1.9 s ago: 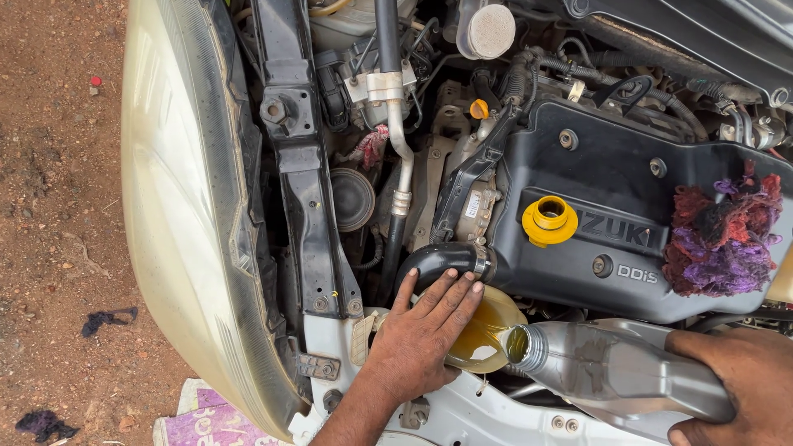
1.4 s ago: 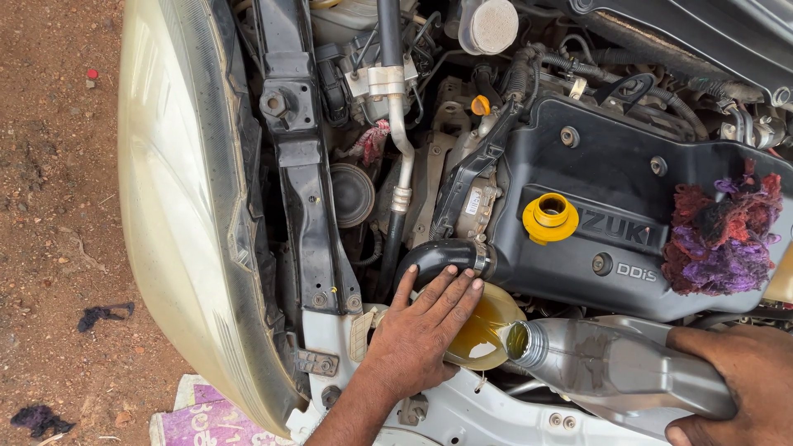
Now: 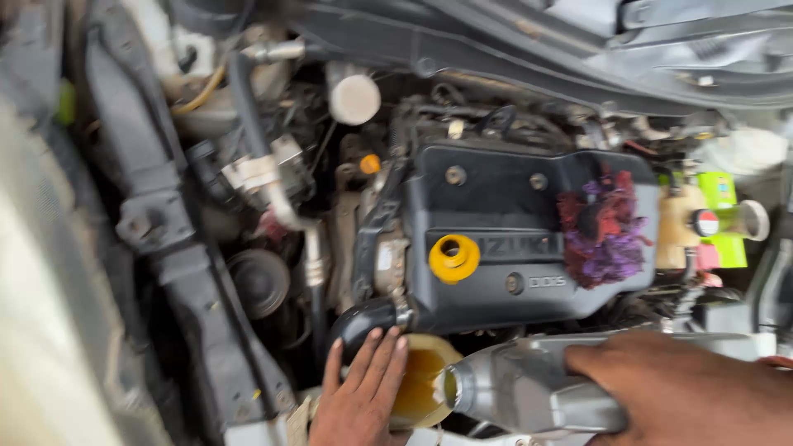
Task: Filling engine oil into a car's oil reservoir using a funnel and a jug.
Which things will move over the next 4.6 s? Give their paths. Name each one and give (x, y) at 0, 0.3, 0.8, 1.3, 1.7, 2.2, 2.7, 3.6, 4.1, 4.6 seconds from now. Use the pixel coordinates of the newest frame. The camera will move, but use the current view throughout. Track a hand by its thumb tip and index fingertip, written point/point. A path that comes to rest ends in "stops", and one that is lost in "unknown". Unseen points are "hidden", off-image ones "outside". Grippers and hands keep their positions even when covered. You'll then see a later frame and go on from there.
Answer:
grey plastic oil jug: (535, 389) (596, 318) (567, 340) (536, 365) (514, 372) (521, 394) (530, 421) (538, 413) (546, 407) (545, 401)
right hand: (602, 433)/(575, 379) (577, 357)/(579, 345) unknown

